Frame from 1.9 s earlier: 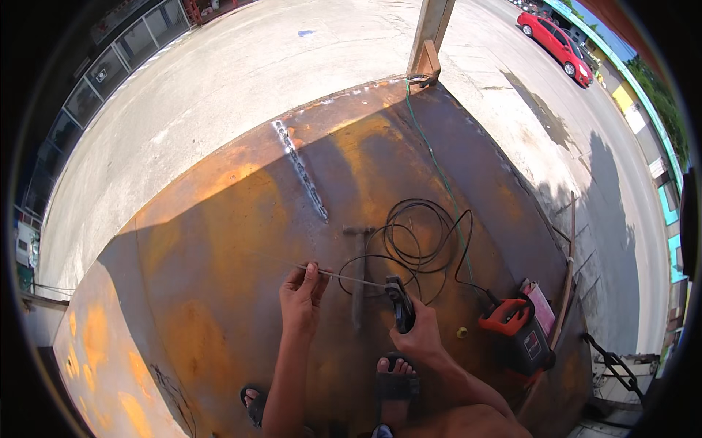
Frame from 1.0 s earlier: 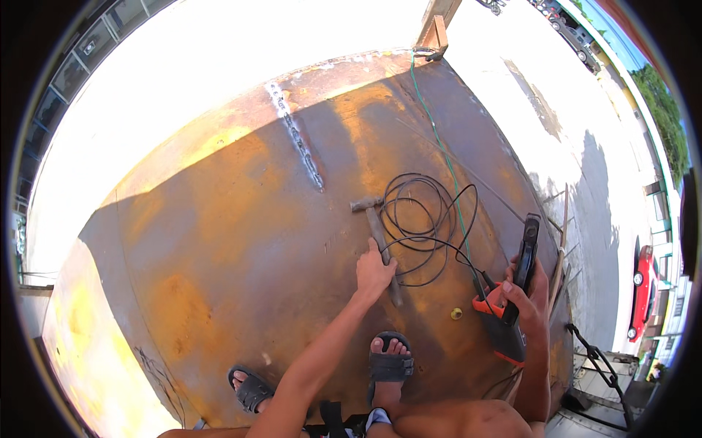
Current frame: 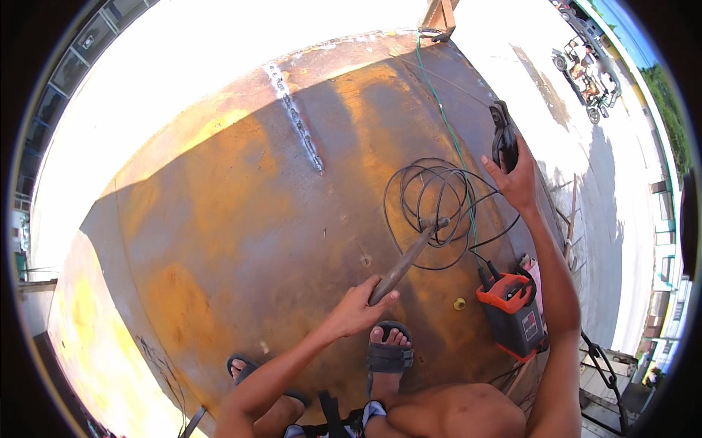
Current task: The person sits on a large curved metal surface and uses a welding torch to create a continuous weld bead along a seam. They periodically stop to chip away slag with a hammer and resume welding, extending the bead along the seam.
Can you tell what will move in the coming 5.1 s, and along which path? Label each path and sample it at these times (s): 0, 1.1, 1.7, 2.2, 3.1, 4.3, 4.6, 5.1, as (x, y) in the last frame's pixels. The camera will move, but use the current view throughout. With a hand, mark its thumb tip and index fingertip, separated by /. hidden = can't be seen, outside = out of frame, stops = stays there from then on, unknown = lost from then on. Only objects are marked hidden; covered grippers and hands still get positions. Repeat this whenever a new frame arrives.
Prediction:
black electrode holder: (503, 138) (566, 166) (526, 196) (583, 153) (626, 147) (428, 267) (406, 276) (392, 269)
chipping hammer: (409, 258) (398, 215) (404, 157) (419, 255) (411, 250) (359, 313) stops
thin welding rod: (448, 82) (518, 88) (486, 127) (559, 72) hidden (370, 185) (360, 206) (345, 205)
coiled black welding cable: (433, 203) (424, 199) (431, 172) (408, 190) (412, 203) (396, 199) stops
left hand: (397, 293)/(381, 285) (386, 257)/(370, 244) (376, 194)/(375, 169) (414, 289)/(404, 275) (404, 284)/(389, 282) (351, 274)/(347, 258) (390, 283)/(376, 254) (374, 300)/(370, 265)
right hand: (484, 155)/(502, 143) (549, 173)/(557, 175) (502, 212)/(522, 196) (564, 150)/(574, 159) (607, 146)/(610, 145) (399, 293)/(428, 251) (381, 298)/(410, 262) (366, 295)/(396, 257)

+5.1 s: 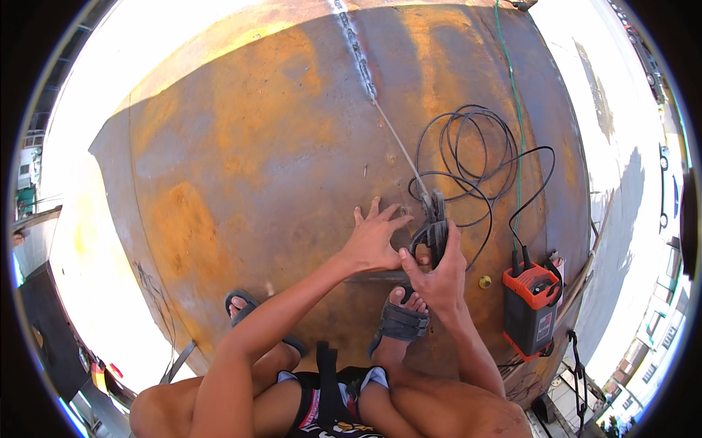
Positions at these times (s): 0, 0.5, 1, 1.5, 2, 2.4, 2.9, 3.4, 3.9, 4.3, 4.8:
black electrode holder: (437, 230) (435, 225) (433, 225) (442, 227) (434, 220) (435, 223) (461, 220) (442, 218) (443, 218) (455, 219) (448, 216)
thin welding rod: (399, 145) (400, 142) (397, 141) (407, 136) (398, 140) (399, 140) (427, 135) (406, 139) (405, 141) (415, 128) (406, 135)
left hand: (404, 258)/(407, 218) (403, 256)/(405, 216) (399, 255)/(404, 215) (405, 260)/(405, 220) (406, 259)/(405, 218) (397, 257)/(404, 219) (421, 265)/(404, 217) (413, 259)/(404, 216) (416, 260)/(405, 216) (421, 262)/(405, 219) (411, 259)/(407, 220)
right hand: (403, 253)/(443, 217) (401, 248)/(441, 215) (400, 250)/(441, 215) (405, 249)/(448, 216) (402, 246)/(441, 211) (401, 249)/(442, 215) (428, 236)/(448, 220) (407, 240)/(442, 214) (413, 238)/(438, 218) (421, 239)/(448, 216) (415, 237)/(443, 216)

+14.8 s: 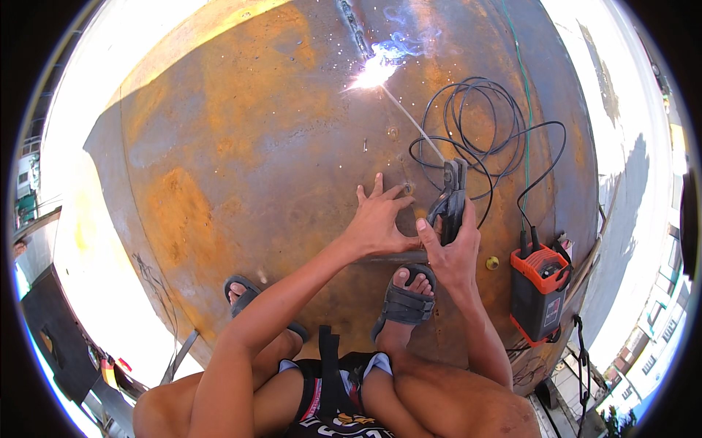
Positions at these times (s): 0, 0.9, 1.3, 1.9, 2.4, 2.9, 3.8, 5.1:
thin welding rod: (414, 122) (411, 121) (412, 121) (412, 122) (413, 124) (412, 124) (413, 125) (433, 102)
right hand: (419, 221)/(448, 198) (419, 222)/(447, 199) (419, 221)/(447, 199) (419, 222)/(446, 200) (420, 221)/(447, 200) (419, 221)/(445, 203) (419, 222)/(446, 200) (426, 220)/(464, 189)

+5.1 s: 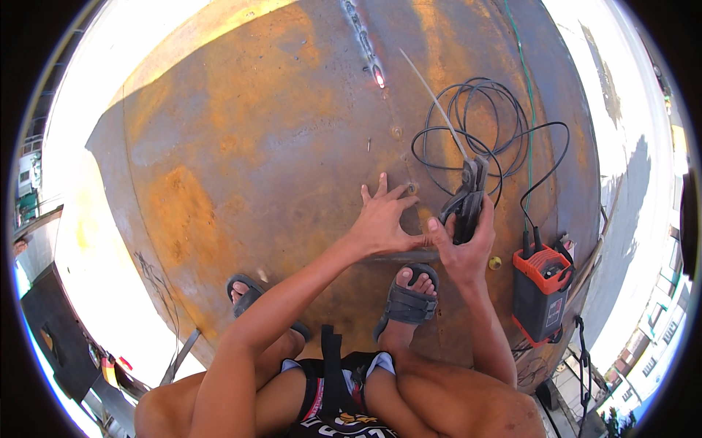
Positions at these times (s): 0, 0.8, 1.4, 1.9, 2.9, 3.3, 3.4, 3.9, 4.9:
black electrode holder: (469, 201) (458, 204) (438, 195) (514, 200) (479, 198) (448, 204) (443, 201) (442, 196) (439, 195)
thin welding rod: (437, 102) (438, 106) (419, 98) (508, 92) (460, 102) (424, 113) (417, 112) (407, 116) (408, 124)
left hand: (429, 243)/(411, 199) (424, 242)/(408, 204) (406, 230)/(396, 196) (436, 213)/(413, 177) (419, 201)/(394, 171) (426, 236)/(403, 188) (426, 235)/(403, 189) (426, 230)/(402, 187) (411, 228)/(402, 186)
right hand: (429, 219)/(466, 189) (441, 221)/(456, 195) (425, 212)/(440, 189) (500, 214)/(514, 193) (472, 213)/(487, 187) (413, 237)/(458, 181) (410, 236)/(457, 180) (412, 229)/(456, 176) (413, 228)/(453, 175)

